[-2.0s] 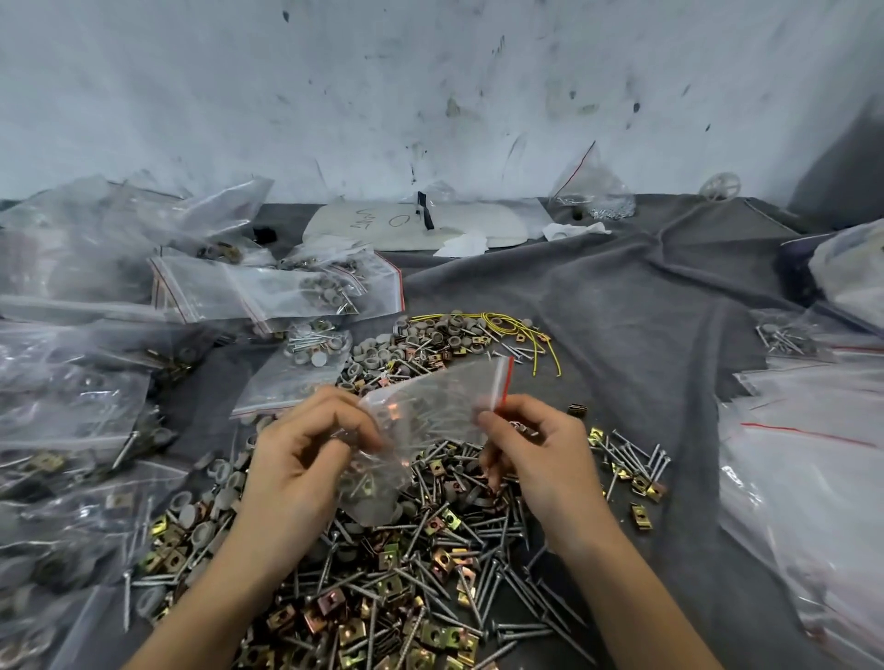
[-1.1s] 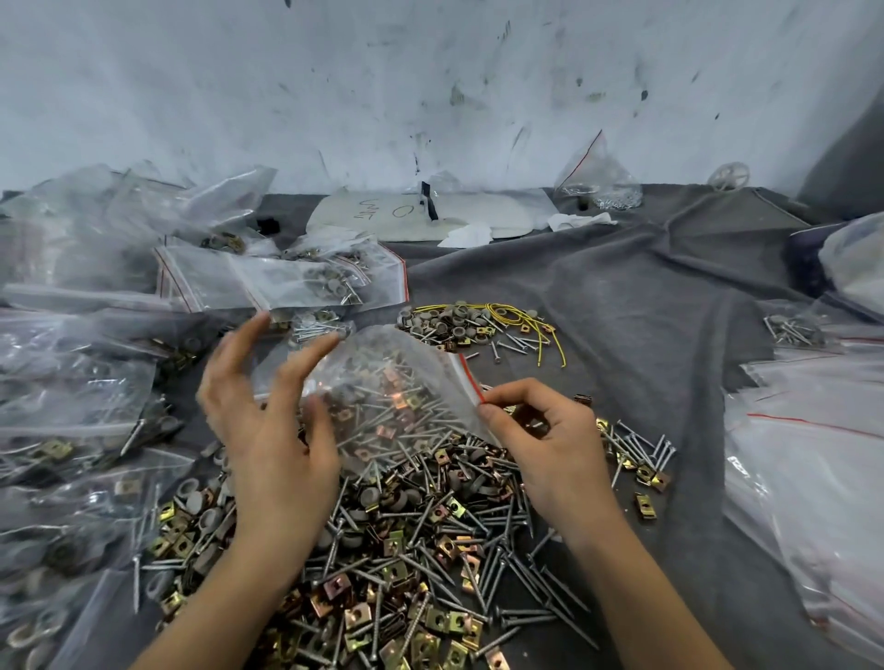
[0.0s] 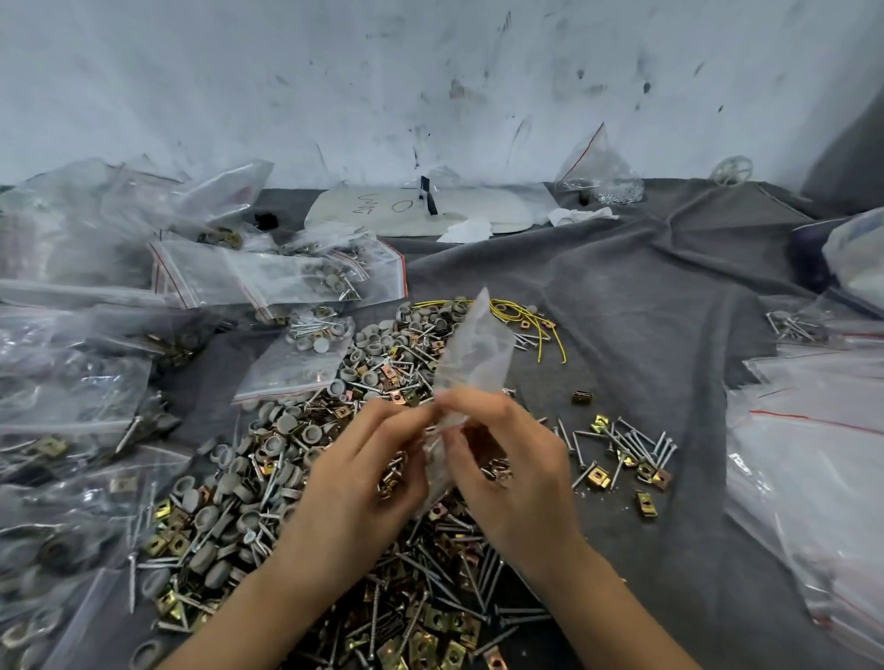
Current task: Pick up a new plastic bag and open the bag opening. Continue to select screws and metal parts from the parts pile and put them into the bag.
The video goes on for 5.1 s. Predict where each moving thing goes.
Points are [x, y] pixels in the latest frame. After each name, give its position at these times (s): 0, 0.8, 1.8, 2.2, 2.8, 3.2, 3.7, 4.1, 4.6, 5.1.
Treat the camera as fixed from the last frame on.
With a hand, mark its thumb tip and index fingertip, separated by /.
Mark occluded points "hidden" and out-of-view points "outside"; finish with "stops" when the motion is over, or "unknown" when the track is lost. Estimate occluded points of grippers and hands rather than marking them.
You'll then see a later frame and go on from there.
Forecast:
clear zip bag with red strip: [467, 373] [373, 392] [478, 556] [463, 538] [450, 518] [462, 550] [464, 555] [437, 492] [421, 482] [420, 485]
left hand: [431, 449]/[440, 392] [284, 355]/[288, 389] [420, 468]/[423, 480] [386, 436]/[397, 455] [371, 422]/[385, 447] [398, 441]/[402, 468] [394, 448]/[399, 470] [353, 411]/[372, 430] [334, 405]/[360, 419] [330, 405]/[355, 420]
right hand: [442, 423]/[439, 384] [493, 401]/[484, 390] [469, 415]/[471, 405] [484, 421]/[468, 411] [462, 455]/[462, 442] [498, 390]/[493, 382] [489, 409]/[445, 381] [490, 425]/[478, 428] [461, 458]/[460, 441] [452, 468]/[458, 462]

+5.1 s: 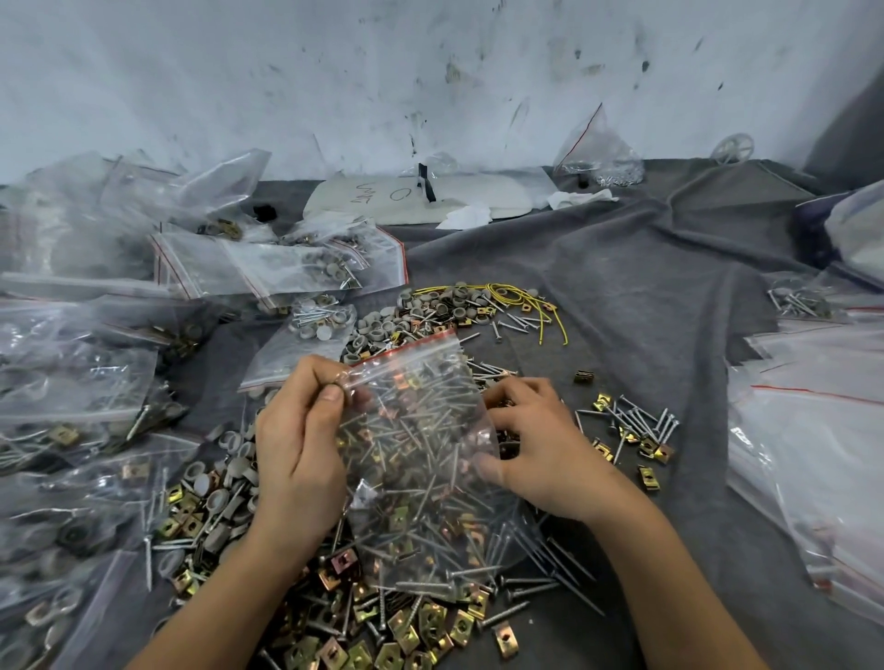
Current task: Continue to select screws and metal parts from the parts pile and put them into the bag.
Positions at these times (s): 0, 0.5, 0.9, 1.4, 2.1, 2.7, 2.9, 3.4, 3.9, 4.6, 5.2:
clear zip bag with red strip: [425, 463] [419, 455] [413, 463] [422, 458] [436, 456] [438, 431] [428, 424] [418, 420] [450, 432] [439, 420] [431, 409]
left hand: [335, 386]/[359, 401] [328, 381]/[357, 393] [328, 381]/[356, 393] [336, 381]/[368, 394] [372, 387]/[386, 391] [349, 379]/[366, 374] [328, 373]/[348, 364] [319, 369]/[335, 362] [372, 392]/[388, 392] [343, 379]/[360, 374] [341, 377]/[356, 371]
right hand: [456, 448]/[462, 442] [459, 431]/[451, 425] [445, 446]/[450, 433] [453, 444]/[457, 446] [477, 332]/[473, 321] [483, 318]/[454, 295] [518, 409]/[510, 412] [526, 445]/[527, 434] [454, 317]/[441, 312] [547, 399]/[535, 396] [500, 511]/[511, 512]

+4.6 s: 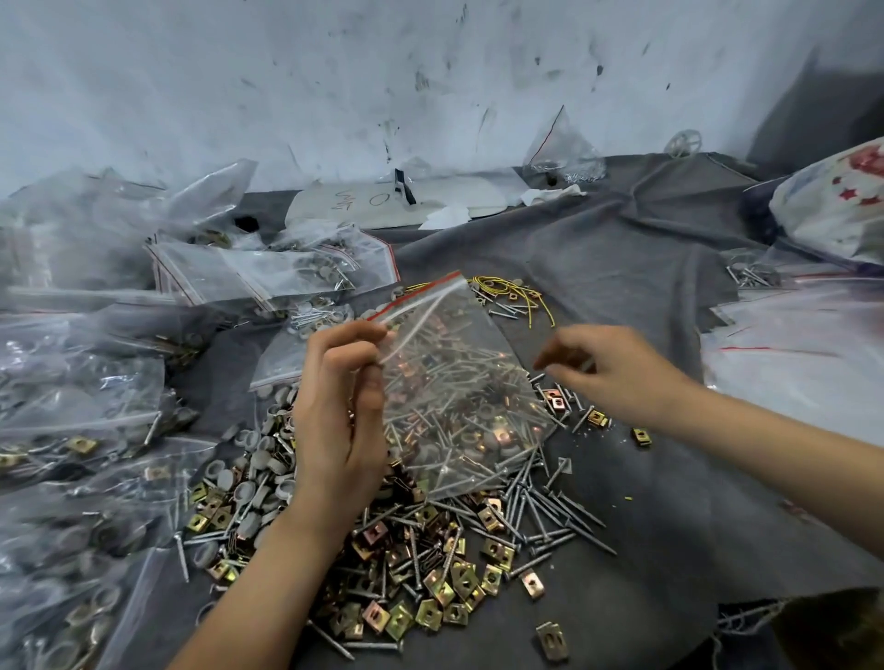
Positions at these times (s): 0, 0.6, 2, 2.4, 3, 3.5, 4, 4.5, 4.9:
clear zip bag with red strip: [459, 390] [449, 381] [452, 386] [463, 388] [455, 387] [404, 382] [415, 359] [407, 354] [410, 350]
left hand: [368, 359]/[382, 354] [365, 358]/[378, 351] [358, 354]/[374, 347] [364, 354]/[380, 349] [357, 351]/[369, 346] [304, 350]/[315, 338] [333, 347]/[342, 343] [316, 342]/[326, 332] [325, 348]/[340, 330]
right hand: [546, 371]/[535, 369] [516, 471]/[527, 470] [503, 363]/[507, 362] [406, 265]/[403, 260] [496, 277]/[485, 273] [451, 420]/[468, 415] [345, 233]/[332, 214] [488, 310]/[470, 307] [475, 419]/[472, 414]

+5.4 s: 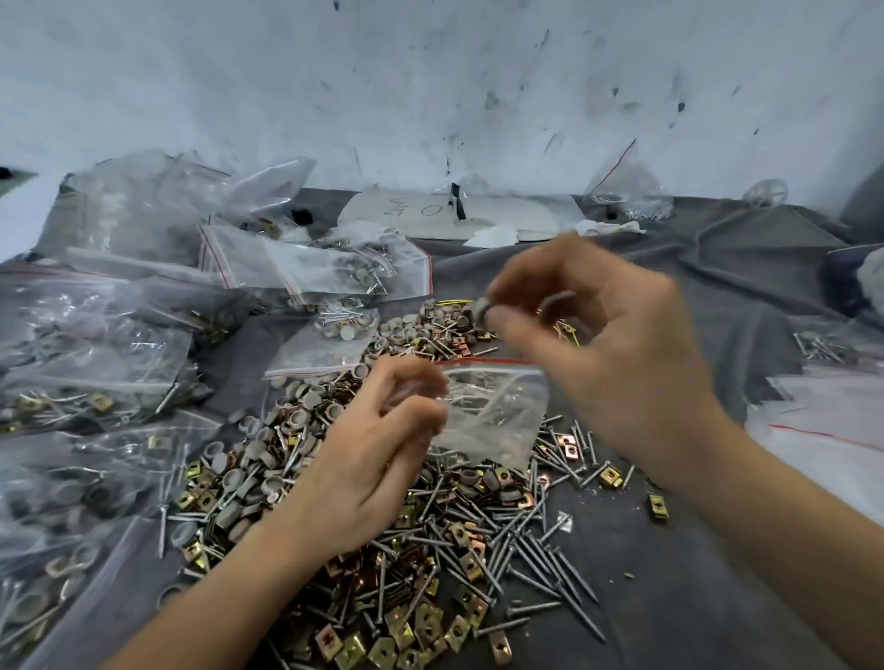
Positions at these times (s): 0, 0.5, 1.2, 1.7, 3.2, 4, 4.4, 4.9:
clear zip bag with red strip: [486, 412] [452, 377] [455, 381] [464, 387] [419, 352] [415, 349] [440, 376] [421, 352]
grey plastic cap: hidden hidden hidden hidden hidden [476, 484] [463, 360] hidden
left hand: [435, 410]/[447, 413] [383, 381]/[398, 373] [418, 387]/[430, 371] [410, 381]/[418, 369] [384, 369]/[397, 358] [366, 358]/[383, 348] [419, 394]/[441, 388] [381, 364]/[395, 355]
right hand: [477, 315]/[490, 300] [530, 333]/[534, 355] [445, 433]/[457, 423] [477, 322]/[483, 316] [485, 366]/[487, 364] [460, 468]/[455, 462] [468, 368]/[471, 353] [484, 374]/[495, 368]

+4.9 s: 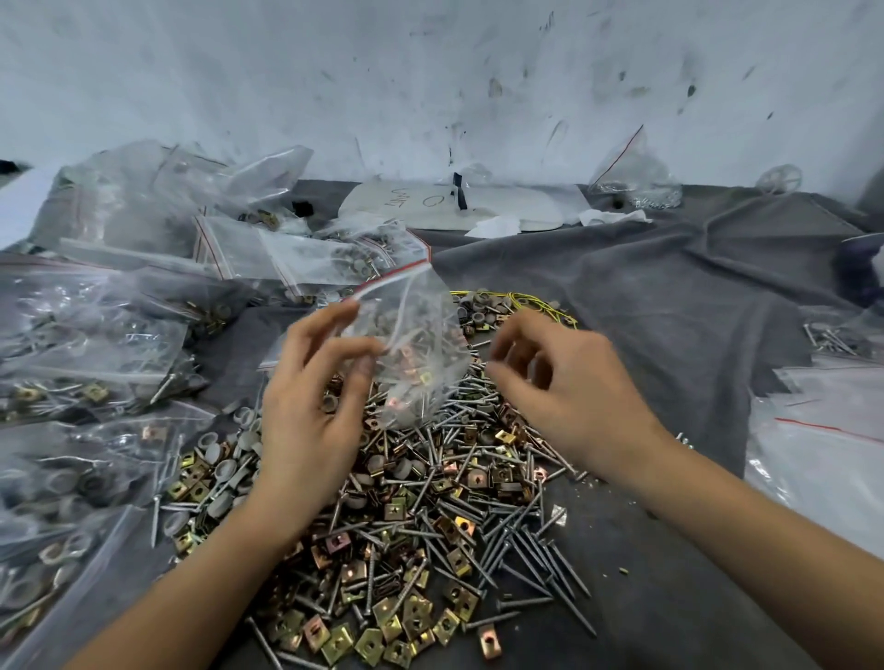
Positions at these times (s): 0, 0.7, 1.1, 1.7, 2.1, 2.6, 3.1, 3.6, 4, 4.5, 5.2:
clear zip bag with red strip: [412, 343] [401, 332] [386, 334] [417, 360] [408, 352] [408, 340] [410, 345] [426, 381] [435, 363] [365, 334] [373, 288]
left hand: [370, 354]/[385, 346] [343, 345]/[355, 330] [295, 331]/[297, 316] [387, 370]/[403, 356] [365, 356]/[378, 340] [349, 345]/[363, 331] [351, 348]/[364, 334] [398, 384]/[416, 367] [387, 375]/[400, 359] [280, 309]/[285, 294] [369, 216]/[388, 215]
right hand: [477, 365]/[486, 359] [485, 468]/[488, 460] [473, 396]/[463, 402] [454, 369]/[410, 321] [452, 371]/[433, 358] [427, 480]/[391, 465] [415, 471]/[391, 455] [447, 348]/[421, 345] [501, 309]/[484, 332] [494, 434]/[486, 423] [523, 350]/[503, 343]

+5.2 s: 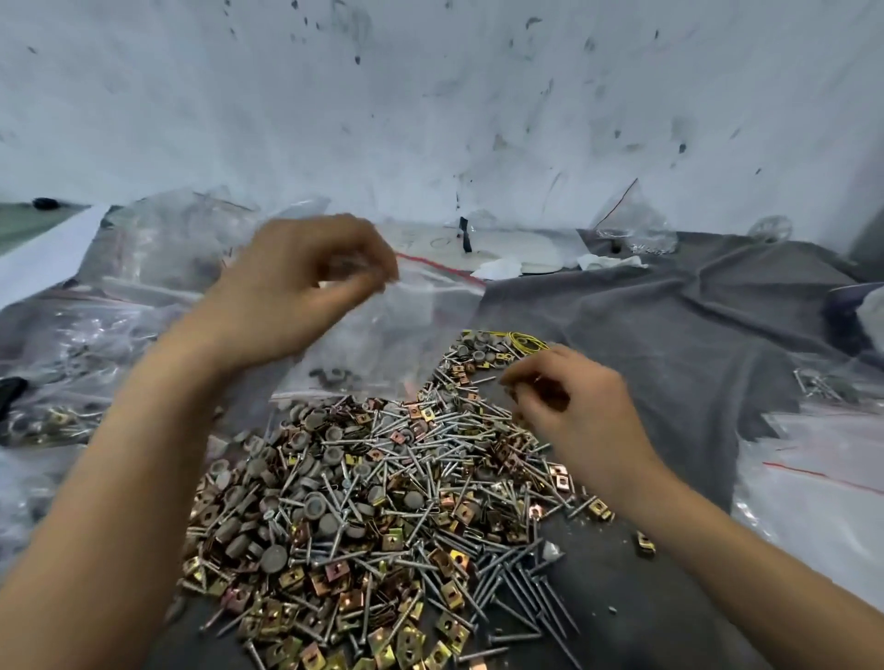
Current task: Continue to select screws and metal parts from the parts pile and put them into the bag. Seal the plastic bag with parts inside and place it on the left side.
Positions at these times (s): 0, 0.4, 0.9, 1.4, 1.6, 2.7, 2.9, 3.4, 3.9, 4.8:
clear zip bag with red strip: [380, 332] [447, 387] [458, 378] [440, 356] [446, 361] [461, 370] stops
brass clip nut: hidden [491, 254] [486, 300] hidden hidden hidden hidden hidden hidden hidden
left hand: [379, 268]/[395, 269] [432, 337]/[438, 337] [436, 330]/[450, 329] [414, 308]/[418, 306] [427, 311]/[425, 303] [464, 323]/[459, 327] [447, 334]/[465, 321] [450, 319]/[451, 316] [438, 329]/[448, 322] [452, 327]/[459, 322]
right hand: [516, 389]/[497, 383] [491, 262]/[485, 244] [480, 297]/[478, 286] [574, 434]/[573, 421] [564, 489]/[560, 462] [487, 276]/[475, 283] [492, 286]/[479, 286] [550, 365]/[546, 371] [528, 474]/[529, 455] [487, 284]/[486, 271]

